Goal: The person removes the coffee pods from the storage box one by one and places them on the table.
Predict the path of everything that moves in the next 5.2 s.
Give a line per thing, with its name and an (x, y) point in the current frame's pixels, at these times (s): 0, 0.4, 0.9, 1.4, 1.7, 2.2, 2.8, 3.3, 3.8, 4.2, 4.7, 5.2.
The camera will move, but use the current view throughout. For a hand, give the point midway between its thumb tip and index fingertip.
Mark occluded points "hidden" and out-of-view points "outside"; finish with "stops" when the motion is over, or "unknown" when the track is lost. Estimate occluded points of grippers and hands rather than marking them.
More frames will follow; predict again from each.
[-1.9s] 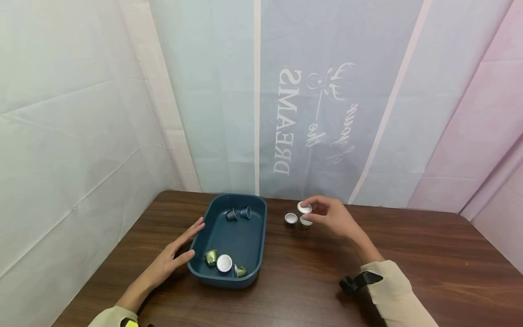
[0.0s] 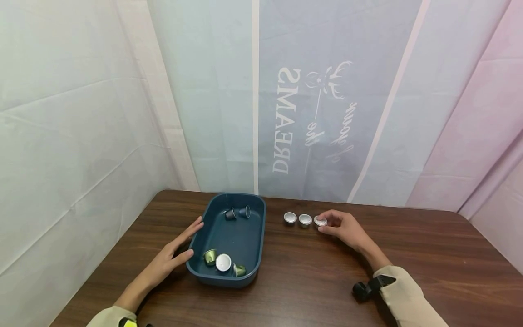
right hand: (324, 226) (323, 226) (323, 227) (328, 221) (332, 217) (324, 210) (283, 211) (260, 216) (241, 222) (226, 229) (214, 241) (208, 248)

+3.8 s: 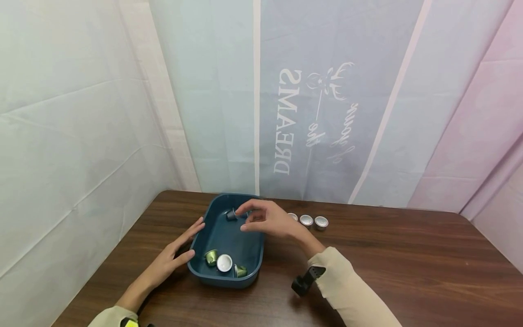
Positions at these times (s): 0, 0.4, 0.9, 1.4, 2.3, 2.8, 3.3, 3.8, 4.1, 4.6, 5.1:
green coffee pod with silver lid: (211, 258) (211, 258) (211, 258) (211, 258) (210, 259) (211, 258) (211, 259) (211, 259) (211, 259) (209, 256) (217, 249)
right hand: (242, 223) (228, 230) (215, 241) (210, 248) (208, 255) (208, 259) (208, 261) (207, 262) (208, 261) (204, 263) (213, 258)

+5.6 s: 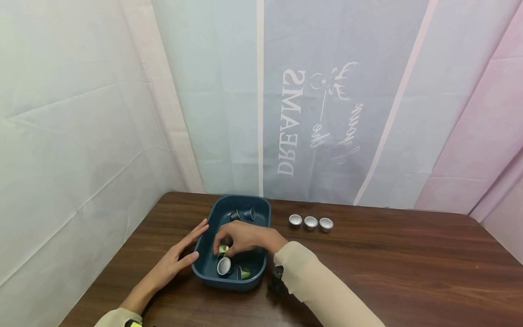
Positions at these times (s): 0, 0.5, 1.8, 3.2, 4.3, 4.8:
green coffee pod with silver lid: (223, 250) (225, 249) (250, 231) (314, 220) (342, 217) (344, 222)
right hand: (222, 258) (224, 257) (253, 238) (319, 228) (347, 224) (349, 229)

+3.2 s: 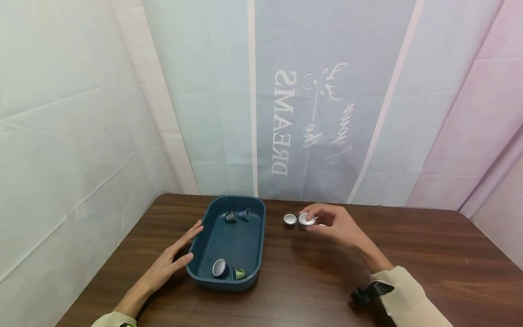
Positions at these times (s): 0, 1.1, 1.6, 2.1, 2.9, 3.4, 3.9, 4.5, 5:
green coffee pod with silver lid: (307, 219) (335, 215) (337, 221) (336, 225) stops
right hand: (313, 227) (340, 222) (343, 227) (342, 230) (341, 232) (343, 232) (348, 224) (331, 219) (300, 221)

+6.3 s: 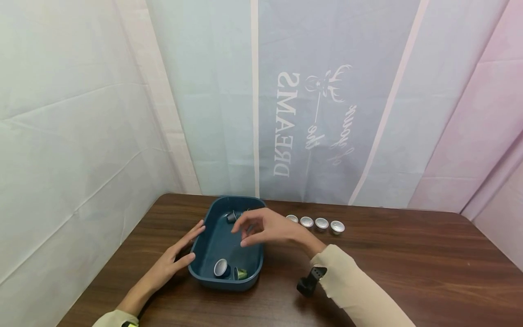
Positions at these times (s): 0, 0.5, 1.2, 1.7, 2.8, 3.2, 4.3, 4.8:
dark blue coffee pod with silver lid: (221, 268) (221, 268) (222, 270) (222, 271) (221, 272) (217, 267) (234, 242) (256, 232)
right hand: (240, 241) (228, 255) (222, 265) (225, 269) (221, 277) (220, 271) (241, 249) (264, 240)

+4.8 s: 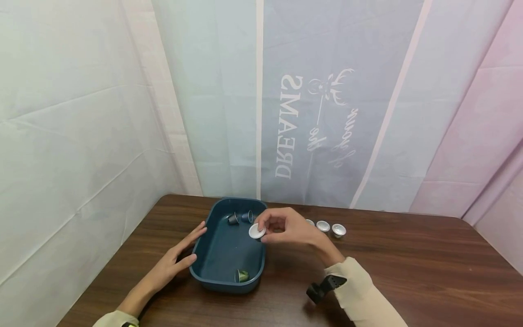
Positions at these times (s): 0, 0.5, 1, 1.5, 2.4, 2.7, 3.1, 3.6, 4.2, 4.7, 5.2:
dark blue coffee pod with silver lid: (257, 231) (275, 225) (292, 226) (297, 230) (293, 238) (293, 238) (293, 239) (293, 238) (293, 238) (293, 238) hidden
right hand: (265, 238) (283, 232) (300, 232) (303, 239) (298, 246) (298, 247) (298, 247) (298, 247) (303, 240) (281, 238) (247, 257)

